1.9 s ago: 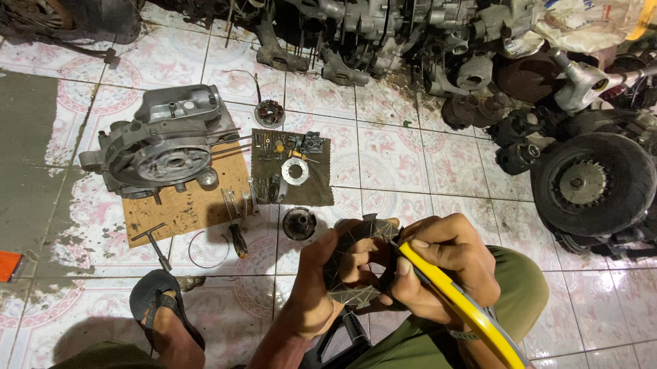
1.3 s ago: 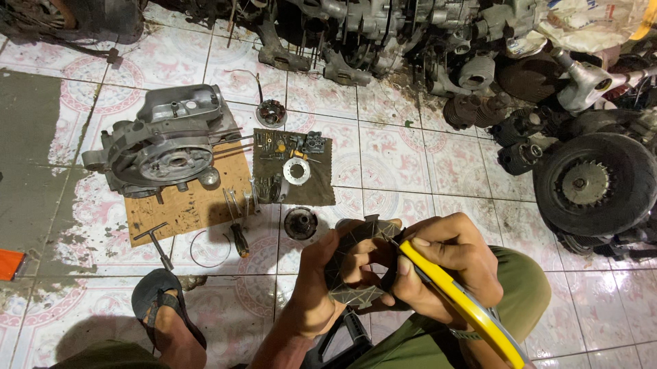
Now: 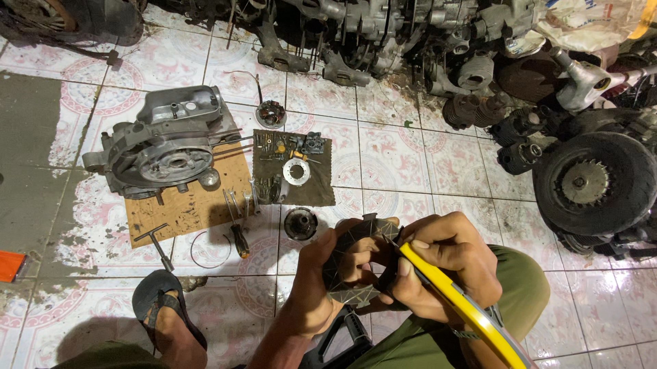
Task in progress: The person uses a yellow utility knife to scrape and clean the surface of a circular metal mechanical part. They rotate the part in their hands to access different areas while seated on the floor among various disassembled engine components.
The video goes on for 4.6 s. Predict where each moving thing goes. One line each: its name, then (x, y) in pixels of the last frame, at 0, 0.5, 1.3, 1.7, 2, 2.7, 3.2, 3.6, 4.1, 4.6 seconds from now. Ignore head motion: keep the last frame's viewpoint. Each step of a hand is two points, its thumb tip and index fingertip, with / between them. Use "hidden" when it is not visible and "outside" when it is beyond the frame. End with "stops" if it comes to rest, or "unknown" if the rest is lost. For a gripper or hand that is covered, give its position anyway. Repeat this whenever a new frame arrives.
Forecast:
left hand: (333, 235)/(376, 239) (332, 236)/(385, 237) (336, 237)/(388, 240) (334, 234)/(388, 237) (333, 234)/(388, 238) (333, 234)/(387, 230) (333, 233)/(380, 231) (331, 233)/(392, 225) (331, 233)/(386, 232) (337, 238)/(387, 230)

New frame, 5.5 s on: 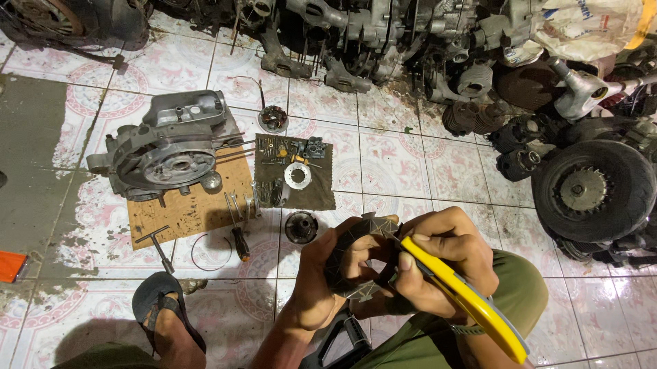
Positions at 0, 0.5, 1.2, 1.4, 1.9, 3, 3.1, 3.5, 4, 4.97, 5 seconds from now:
left hand: (335, 233)/(391, 242) (336, 234)/(390, 230) (333, 233)/(379, 234) (333, 235)/(379, 231) (330, 229)/(391, 229) (335, 238)/(380, 236) (334, 238)/(393, 229) stops
right hand: (404, 258)/(423, 250) (404, 258)/(419, 251) (402, 258)/(417, 248) (401, 261)/(418, 252) (410, 267)/(430, 262) (409, 263)/(423, 259) (406, 262)/(422, 254) (404, 262)/(423, 256) (406, 262)/(420, 259) (401, 258)/(418, 251) (401, 258)/(418, 251)

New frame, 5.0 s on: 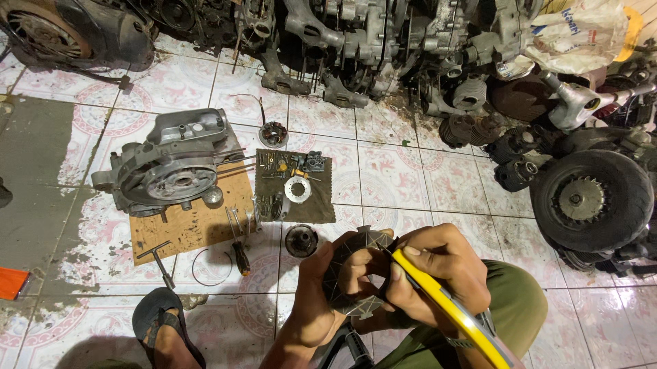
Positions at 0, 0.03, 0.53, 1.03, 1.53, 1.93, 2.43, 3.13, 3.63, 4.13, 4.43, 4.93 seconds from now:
left hand: (327, 247)/(389, 242) (328, 247)/(389, 242) (328, 247)/(389, 242) (333, 252)/(379, 247) (334, 251)/(381, 244) (333, 252)/(375, 254) (331, 249)/(387, 242) (338, 255)/(376, 254) (335, 250)/(369, 258) (334, 249)/(385, 243) (331, 248)/(386, 242) (329, 248)/(381, 248)
right hand: (394, 269)/(410, 261) (394, 269)/(410, 261) (396, 272)/(412, 265) (398, 271)/(413, 265) (400, 273)/(418, 273) (401, 274)/(420, 274) (399, 275)/(416, 273) (401, 273)/(420, 271) (399, 271)/(417, 269) stops

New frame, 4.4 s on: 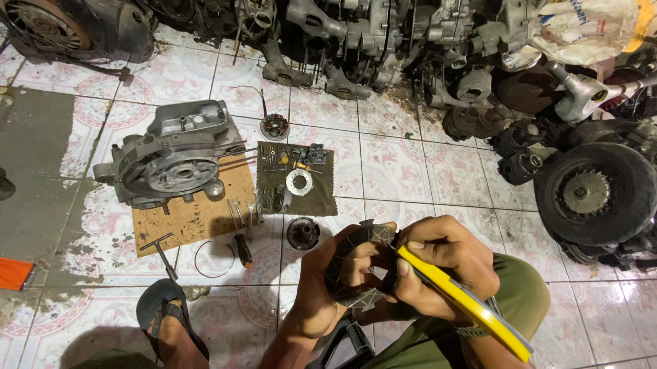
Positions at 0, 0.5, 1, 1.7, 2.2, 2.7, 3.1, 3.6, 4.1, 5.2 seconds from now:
yellow utility knife: (465, 300) (462, 300) (464, 302) (462, 300) (484, 284) (442, 273) (468, 275) (474, 296) (469, 296) (469, 291)
left hand: (332, 240)/(388, 234) (331, 240)/(383, 240) (333, 240)/(389, 232) (332, 240)/(385, 235) (340, 241)/(387, 245) (330, 230)/(396, 233) (329, 227)/(394, 239) (323, 232)/(397, 233) (328, 234)/(398, 233) (331, 236)/(389, 235)
right hand: (401, 264)/(417, 258) (400, 264)/(415, 259) (400, 267)/(418, 260) (400, 263)/(418, 258) (427, 255)/(450, 245) (381, 240)/(407, 214) (425, 239)/(420, 214) (409, 267)/(426, 250) (401, 265)/(414, 254) (402, 262)/(413, 251)

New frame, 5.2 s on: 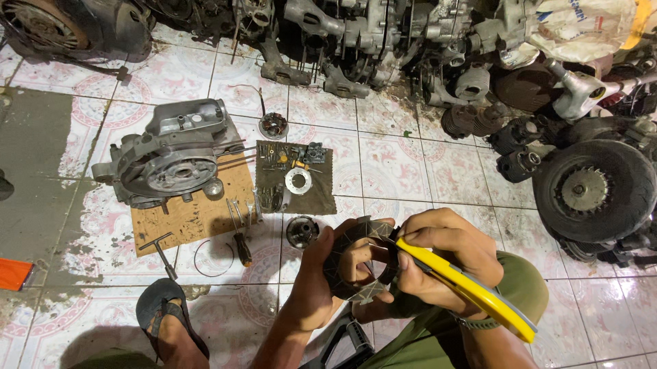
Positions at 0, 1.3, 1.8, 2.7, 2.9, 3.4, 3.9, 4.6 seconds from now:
left hand: (330, 233)/(388, 232) (331, 232)/(394, 231) (331, 232)/(394, 231) (328, 230)/(395, 232) (330, 229)/(387, 247) (329, 232)/(385, 230) (330, 232)/(388, 231) (330, 231)/(380, 237)

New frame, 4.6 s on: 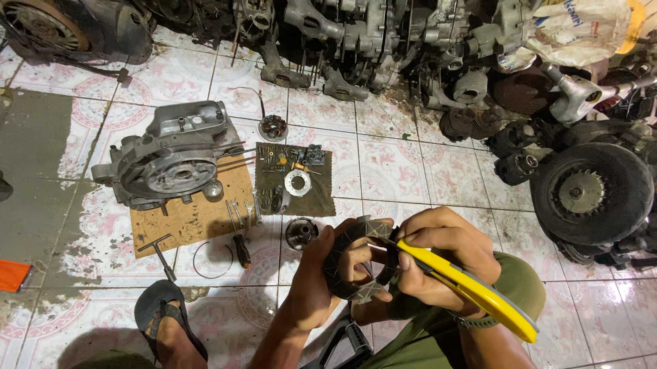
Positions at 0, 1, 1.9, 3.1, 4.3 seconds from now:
yellow utility knife: (467, 286) (456, 290) (492, 286) (464, 286) (468, 284)
left hand: (330, 231)/(379, 237) (330, 232)/(383, 227) (329, 233)/(397, 236) (329, 230)/(387, 239) (329, 231)/(393, 234)
right hand: (400, 258)/(411, 248) (393, 258)/(406, 245) (419, 257)/(430, 244) (396, 257)/(407, 247) (397, 256)/(409, 247)

